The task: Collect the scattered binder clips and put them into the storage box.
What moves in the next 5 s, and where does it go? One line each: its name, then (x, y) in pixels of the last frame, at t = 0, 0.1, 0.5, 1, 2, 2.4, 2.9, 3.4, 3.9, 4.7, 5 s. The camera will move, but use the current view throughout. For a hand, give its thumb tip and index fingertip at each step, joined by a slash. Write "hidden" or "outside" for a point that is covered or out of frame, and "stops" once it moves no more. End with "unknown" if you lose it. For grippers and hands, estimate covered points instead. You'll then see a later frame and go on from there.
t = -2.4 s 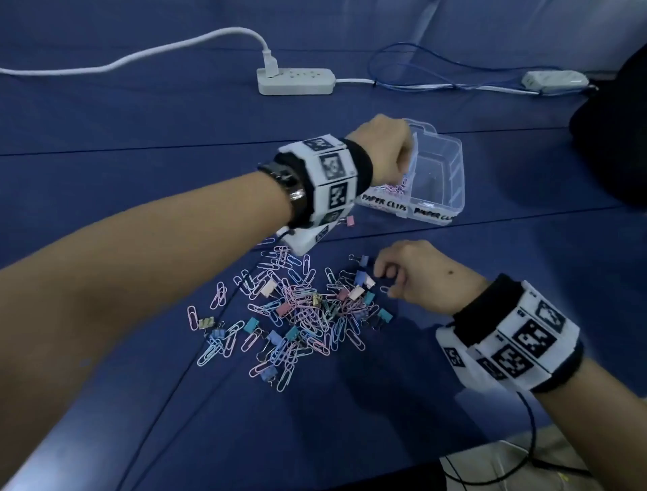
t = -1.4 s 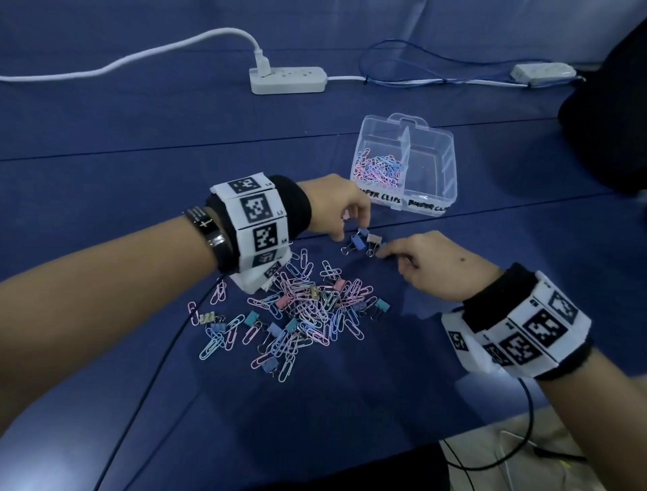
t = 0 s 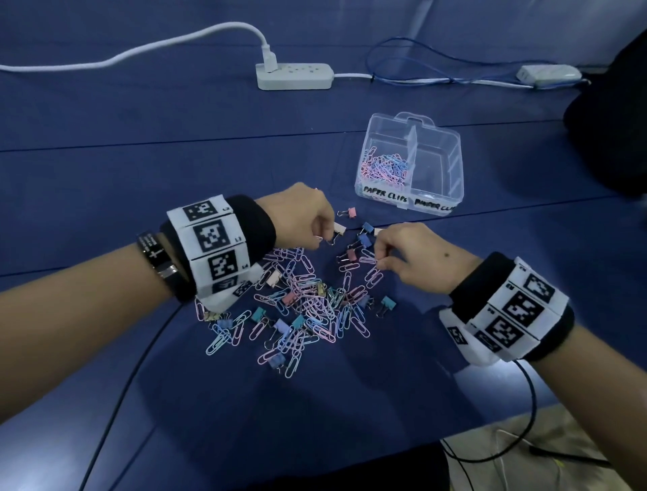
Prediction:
bunch of pastel paper clips: hidden hidden hidden hidden hidden hidden hidden hidden hidden (307, 273) (306, 254)
left hand: (318, 237)/(330, 236) (335, 253)/(348, 254) (355, 280)/(367, 274) (328, 279)/(341, 282) (330, 268)/(344, 272) (353, 209)/(362, 209) (375, 155)/(391, 157) (310, 241)/(332, 224) (299, 309)/(318, 275) (305, 279)/(315, 276) (305, 263)/(314, 262)
right hand: (377, 260)/(380, 264) (379, 260)/(377, 261) (370, 290)/(367, 259) (381, 283)/(369, 284) (403, 143)/(395, 144) (406, 150)/(391, 144) (391, 258)/(380, 249) (367, 292)/(344, 268) (341, 317)/(323, 286) (355, 278)/(347, 278) (382, 174)/(379, 167)

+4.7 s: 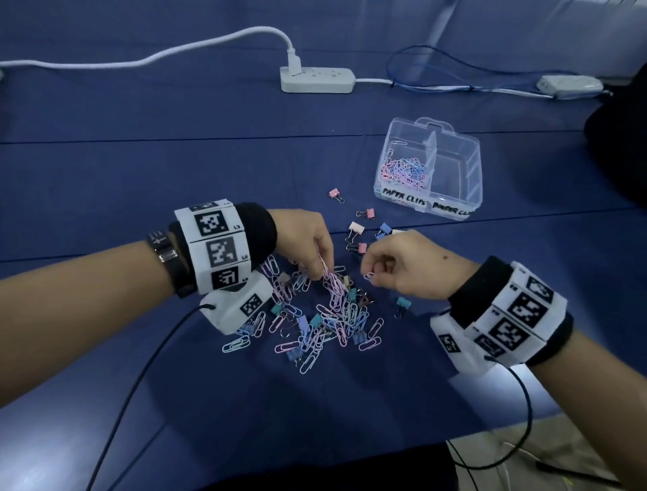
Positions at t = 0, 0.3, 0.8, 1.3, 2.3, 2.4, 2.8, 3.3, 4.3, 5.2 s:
yellow binder clip: (347, 281) (347, 281) (347, 281) (347, 281) (347, 281) (347, 281) (347, 281) (347, 281) (351, 280) (331, 222)
teal binder clip: (403, 303) (403, 303) (403, 303) (403, 303) (403, 303) (403, 303) (403, 303) (407, 282) hidden hidden
pink binder clip: hidden hidden hidden (325, 227) (350, 242) (364, 262) (396, 282) (385, 277) stops
bunch of pastel paper clips: (326, 269) (326, 251) (322, 233) (318, 229) (331, 208) (334, 193) (426, 133) hidden hidden hidden
left hand: (324, 275)/(333, 273) (325, 259)/(334, 259) (327, 226)/(332, 237) (337, 219)/(353, 228) (329, 213)/(341, 213) (333, 199)/(343, 197) (408, 149)/(430, 147) (404, 160)/(430, 142) (351, 274)/(353, 261) (306, 214)/(320, 210)
right hand: (372, 277)/(364, 277) (403, 177)/(401, 169) (400, 167)/(391, 163) (326, 245)/(328, 230) (364, 239)/(365, 244) (382, 257)/(379, 263) (392, 289)/(405, 275) (408, 294)/(400, 276) (390, 254)/(378, 242) (394, 260)/(386, 256)

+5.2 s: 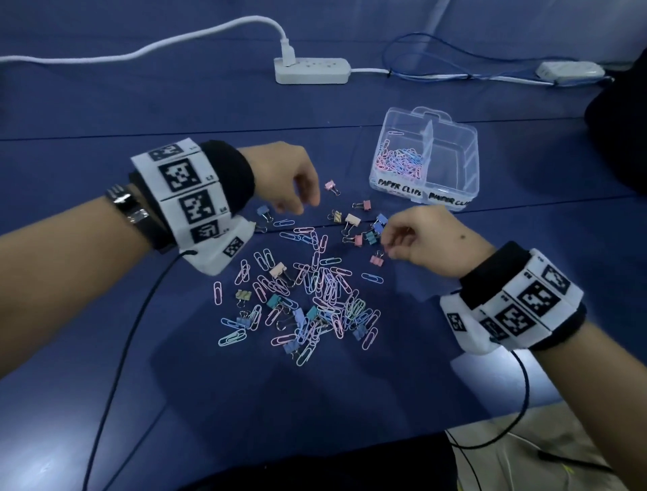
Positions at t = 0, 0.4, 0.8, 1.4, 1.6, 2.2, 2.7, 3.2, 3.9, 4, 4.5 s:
cream binder clip: (277, 270) (277, 270) (272, 250) hidden hidden hidden (227, 244) stops
yellow binder clip: (243, 296) (243, 296) (243, 296) (243, 296) (244, 295) hidden hidden (214, 235) stops
teal binder clip: (273, 301) (273, 301) (273, 301) (273, 301) (273, 301) (273, 301) (312, 253) (346, 211) stops
light blue binder clip: (299, 316) (299, 316) (299, 316) (299, 316) (299, 316) (299, 316) (299, 316) (304, 315) (262, 210) (260, 209) (246, 204)
left hand: (301, 206)/(315, 203) (269, 276)/(288, 254) (279, 243)/(279, 242) (246, 269)/(250, 245) (252, 319)/(265, 297) (258, 304)/(264, 303) (223, 237)/(230, 233) (307, 318)/(318, 312) (262, 214)/(283, 212) (253, 204)/(272, 201) (230, 279)/(237, 260)
right hand: (391, 252)/(383, 247) (366, 274)/(359, 268) (317, 312)/(308, 298) (307, 303)/(313, 298) (302, 289)/(313, 286) (286, 290)/(277, 276) (282, 275)/(280, 274) (346, 209)/(339, 209) (332, 277)/(315, 268) (321, 244)/(300, 229) (328, 265)/(294, 268)

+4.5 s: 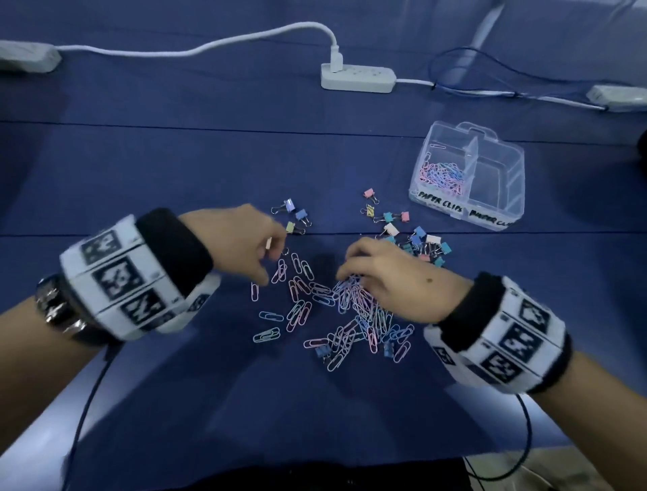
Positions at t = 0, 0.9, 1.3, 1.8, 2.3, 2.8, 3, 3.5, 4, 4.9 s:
bunch of pastel paper clips: hidden hidden hidden (362, 285) (363, 246) (447, 165) hidden hidden hidden hidden
bunch of pastel paper clips: hidden hidden hidden hidden (379, 286) (413, 292) (432, 280) (479, 188) hidden hidden
left hand: (269, 277)/(277, 259) (275, 332)/(302, 283) (328, 335)/(347, 251) (357, 278)/(353, 280) (357, 242)/(366, 242) (456, 154)/(455, 151) (460, 163)/(463, 161) (439, 147)/(449, 144) (332, 316)/(362, 266) (352, 293)/(363, 297)
right hand: (365, 273)/(330, 272) (370, 322)/(348, 260) (357, 319)/(353, 228) (376, 283)/(367, 277) (378, 283)/(367, 280) (403, 292)/(397, 294) (417, 281)/(413, 282) (462, 192)/(468, 181) (441, 160)/(439, 154) (406, 372)/(363, 287)

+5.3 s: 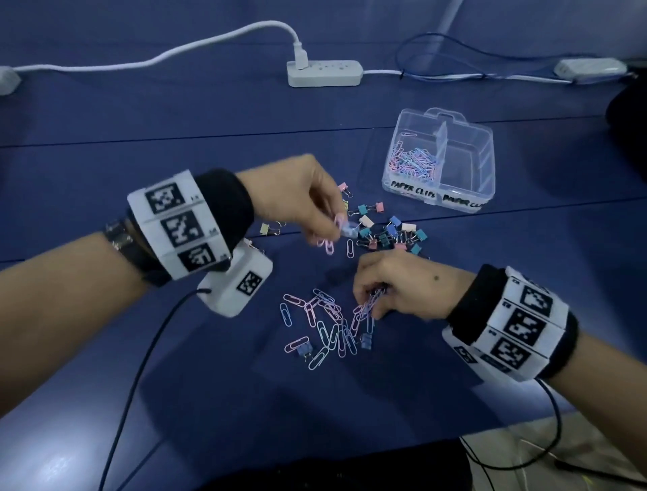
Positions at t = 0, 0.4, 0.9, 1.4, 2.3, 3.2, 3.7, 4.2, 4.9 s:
bunch of pastel paper clips: (339, 231) (405, 149) (419, 149) hidden hidden hidden hidden hidden hidden
bunch of pastel paper clips: (369, 302) (370, 305) (404, 267) (453, 109) hidden hidden hidden hidden hidden
bunch of pastel paper clips: hidden hidden hidden hidden hidden (323, 279) (402, 136) (424, 151) hidden
left hand: (336, 239)/(341, 235) (402, 161)/(403, 151) (416, 152)/(423, 145) (405, 148)/(418, 149) (328, 368)/(347, 278) (321, 287)/(329, 283) (399, 146)/(404, 133) (417, 155)/(419, 140) (347, 244)/(371, 235)
right hand: (369, 317)/(357, 304) (373, 304)/(367, 310) (394, 280)/(392, 275) (445, 123)/(457, 114) (387, 223)/(377, 203) (380, 304)/(383, 315) (431, 170)/(441, 173) (428, 156)/(427, 143) (441, 231)/(418, 225)

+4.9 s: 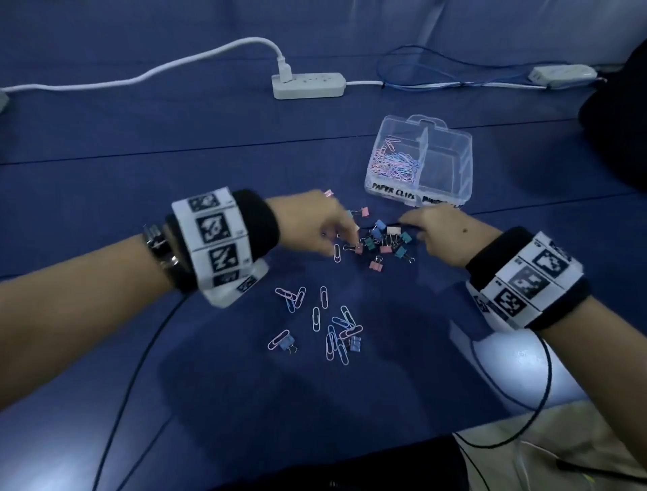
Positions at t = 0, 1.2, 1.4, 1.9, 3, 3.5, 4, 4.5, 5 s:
blue binder clip: (287, 343) (287, 342) (255, 272) (255, 272) (255, 272) (255, 272) (255, 272) hidden hidden
blue binder clip: (355, 344) (351, 337) (341, 327) (341, 327) hidden hidden hidden hidden hidden
bunch of pastel paper clips: hidden hidden hidden hidden (316, 316) (338, 318) (339, 321) (334, 306) (344, 325)
bunch of pastel paper clips: hidden hidden hidden hidden hidden (373, 312) (366, 321) (363, 333) (377, 316)
left hand: (333, 248)/(357, 239) (276, 351)/(308, 302) (298, 314)/(313, 289) (302, 334)/(309, 292) (296, 322)/(307, 287) (325, 318)/(331, 304) (330, 320)/(335, 317) (324, 291)/(327, 287) (337, 306)/(340, 311)
right hand: (425, 233)/(403, 228) (352, 341)/(337, 314) (345, 306)/(336, 295) (344, 365)/(350, 307) (341, 316)/(340, 310) (371, 356)/(347, 276) (368, 323)/(364, 317) (393, 321)/(365, 325) (396, 308)/(377, 318)

